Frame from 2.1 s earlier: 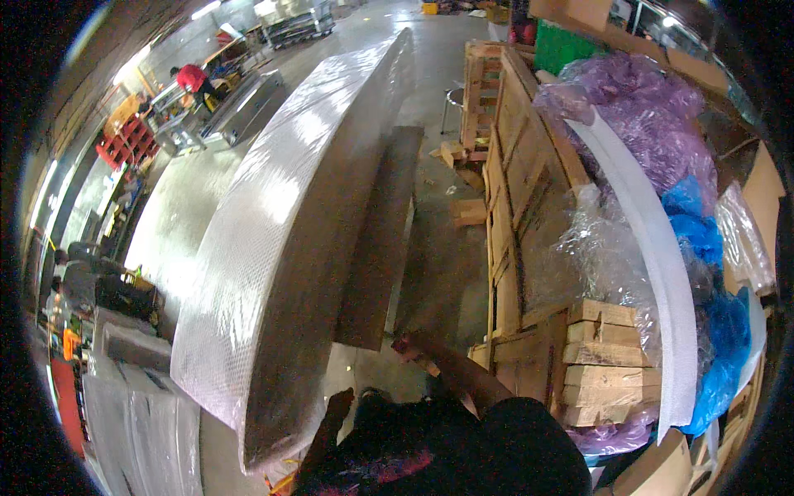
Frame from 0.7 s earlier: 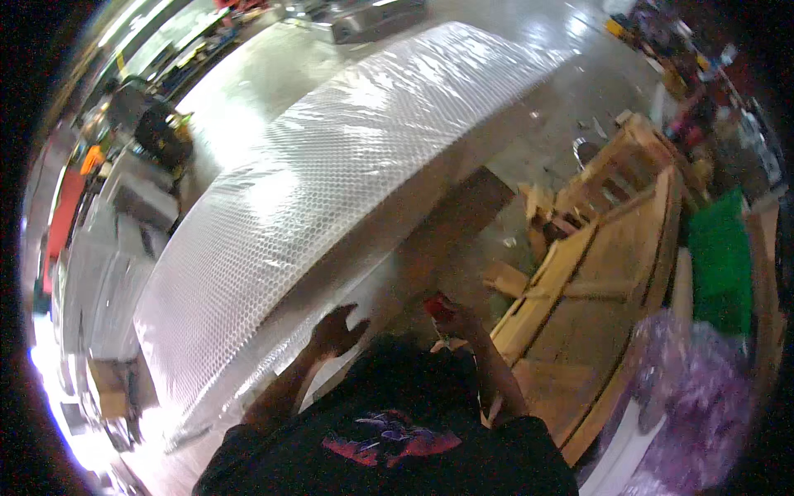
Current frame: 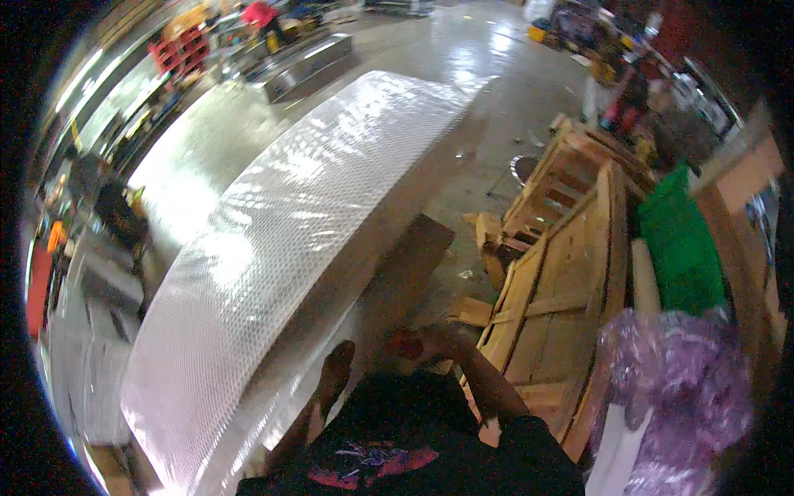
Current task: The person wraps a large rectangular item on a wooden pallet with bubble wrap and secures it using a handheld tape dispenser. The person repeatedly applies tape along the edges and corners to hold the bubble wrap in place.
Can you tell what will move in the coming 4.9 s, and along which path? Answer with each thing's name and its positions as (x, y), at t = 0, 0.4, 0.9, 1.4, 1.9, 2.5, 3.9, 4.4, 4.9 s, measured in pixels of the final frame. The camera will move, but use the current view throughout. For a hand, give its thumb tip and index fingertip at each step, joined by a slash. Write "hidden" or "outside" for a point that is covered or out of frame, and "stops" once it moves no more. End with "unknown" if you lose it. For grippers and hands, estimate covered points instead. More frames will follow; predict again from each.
red tape dispenser with tape roll: (404, 347) (419, 331) (485, 250) (460, 177) (446, 201) (387, 291) outside outside outside
left hand: (354, 347)/(354, 340) (409, 334)/(413, 323) (460, 242)/(455, 249) (463, 141)/(462, 139) (495, 125)/(501, 122) (244, 371)/(247, 311) outside/(269, 495) outside outside
right hand: (418, 360)/(416, 343) (426, 351)/(427, 334) (488, 271)/(486, 248) (472, 175)/(461, 172) (460, 205)/(452, 198) (394, 309)/(398, 293) outside outside outside

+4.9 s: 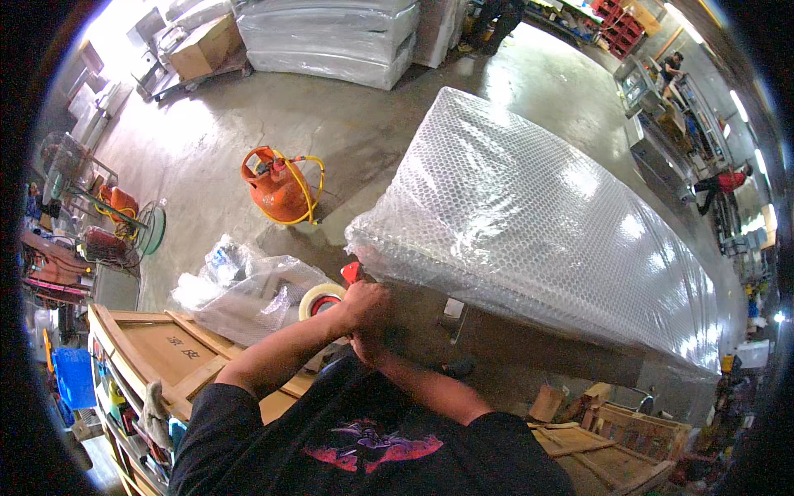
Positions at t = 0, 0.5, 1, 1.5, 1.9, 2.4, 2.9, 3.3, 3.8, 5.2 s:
red tape dispenser with tape roll: (333, 295) (332, 327) (469, 337) (582, 394) (624, 396) (642, 405) (666, 374) (657, 370) (597, 364) (450, 352)
left hand: (385, 311)/(377, 308) (379, 285)/(376, 266) (447, 303)/(432, 272) (597, 342)/(593, 317) (616, 363)/(609, 363) (652, 393)/(651, 389) (677, 359)/(677, 356) (689, 385)/(689, 386) (610, 413)/(611, 411) (434, 399)/(452, 398)
right hand: (339, 332)/(339, 326) (310, 337)/(305, 328) (458, 345)/(465, 319) (578, 394)/(591, 381) (613, 406)/(625, 400) (640, 406)/(642, 406) (669, 380)/(667, 370) (660, 378)/(657, 371) (609, 370)/(606, 359) (451, 371)/(452, 354)

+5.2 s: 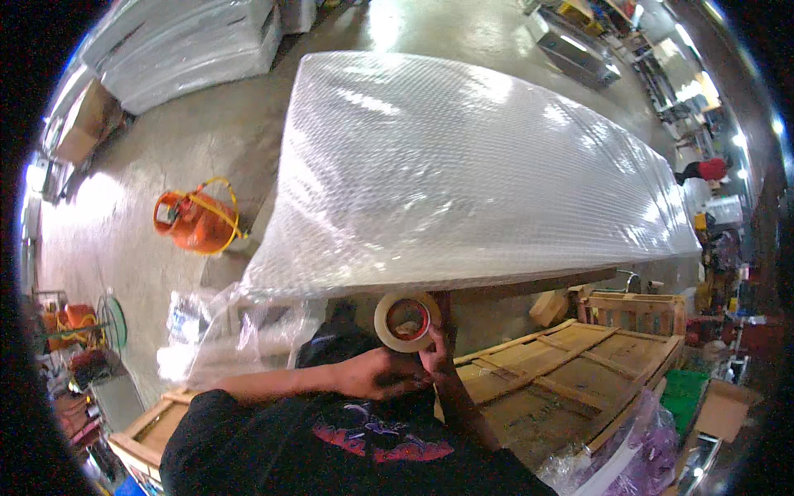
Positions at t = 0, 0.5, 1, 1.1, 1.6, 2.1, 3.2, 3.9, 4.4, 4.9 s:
red tape dispenser with tape roll: (416, 319) (305, 328) (292, 331) (298, 345) (348, 321) (406, 326) (591, 314) (634, 297) (653, 261) (645, 259)
left hand: (411, 390)/(428, 382) (342, 383)/(355, 364) (339, 299)/(323, 292) (334, 296)/(321, 289) (273, 283)/(275, 278) (323, 302)/(328, 290) (580, 239)/(573, 237) (626, 276)/(620, 272) (656, 236)/(655, 235) (655, 233)/(656, 232)
right hand: (424, 337)/(419, 318) (356, 355)/(355, 341) (299, 327)/(305, 318) (272, 340)/(278, 316) (339, 327)/(340, 305) (389, 337)/(399, 319) (588, 316)/(596, 311) (629, 301)/(637, 297) (657, 265)/(651, 258) (649, 265)/(644, 257)

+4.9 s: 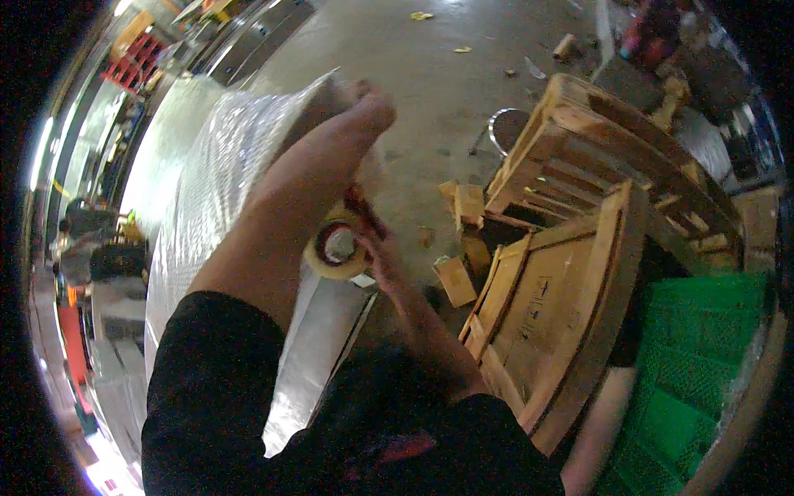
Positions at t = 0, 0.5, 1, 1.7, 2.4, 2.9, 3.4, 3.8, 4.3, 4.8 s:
red tape dispenser with tape roll: (347, 236) (350, 277) (298, 408) (281, 477) outside outside (284, 474) (312, 446) (365, 404) (419, 345)
left hand: (370, 116)/(372, 109) (379, 434)/(382, 422) (303, 492)/(307, 485) outside outside outside (243, 483)/(240, 474) (250, 443)/(240, 427) (293, 335)/(282, 315) (435, 276)/(421, 242)
right hand: (359, 234)/(359, 216) (374, 286)/(368, 270) (310, 411)/(308, 395) (292, 489)/(285, 476) outside outside (288, 486)/(284, 468) (307, 457)/(311, 436) (356, 414)/(371, 392) (408, 360)/(423, 330)

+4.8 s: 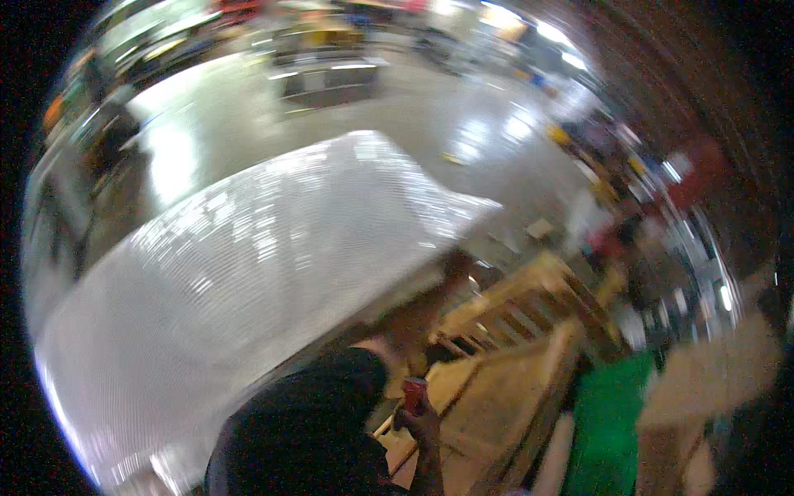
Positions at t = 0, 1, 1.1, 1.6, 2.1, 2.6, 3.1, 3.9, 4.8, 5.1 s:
red tape dispenser with tape roll: (412, 398) (222, 480) (204, 485) outside (146, 492) (144, 494) hidden hidden hidden hidden
left hand: (470, 339)/(459, 318) outside/(137, 488) unknown
right hand: (400, 408)/(417, 388) (236, 493)/(217, 475) outside/(202, 481) outside outside/(142, 491) outside/(137, 491) (129, 481)/(119, 458) (76, 407)/(74, 383) unknown

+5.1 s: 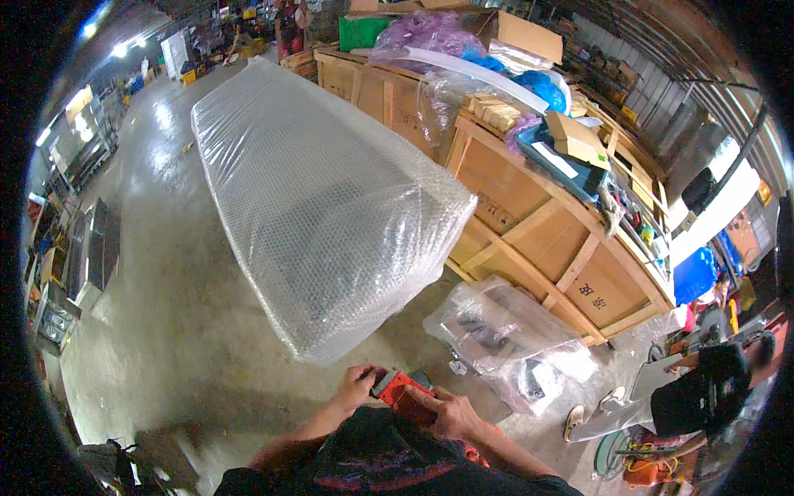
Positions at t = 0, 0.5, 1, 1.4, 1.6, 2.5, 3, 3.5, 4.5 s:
red tape dispenser with tape roll: (406, 396) (450, 296) (448, 307) (445, 311) (434, 304) (426, 345) (403, 348) (424, 378) (438, 406)
left hand: (380, 370)/(388, 374) (402, 243)/(399, 244) (424, 289)/(437, 264) (419, 302)/(431, 281) (412, 302)/(427, 284) (405, 317)/(411, 331) (378, 322)/(386, 322) (403, 365)/(407, 360) (408, 386)/(415, 382)
right hand: (421, 424)/(410, 385) (452, 327)/(452, 280) (448, 331)/(448, 292) (444, 333)/(444, 300) (433, 326)/(432, 305) (431, 373)/(430, 330) (411, 380)/(405, 335) (429, 406)/(431, 371) (446, 434)/(447, 402)

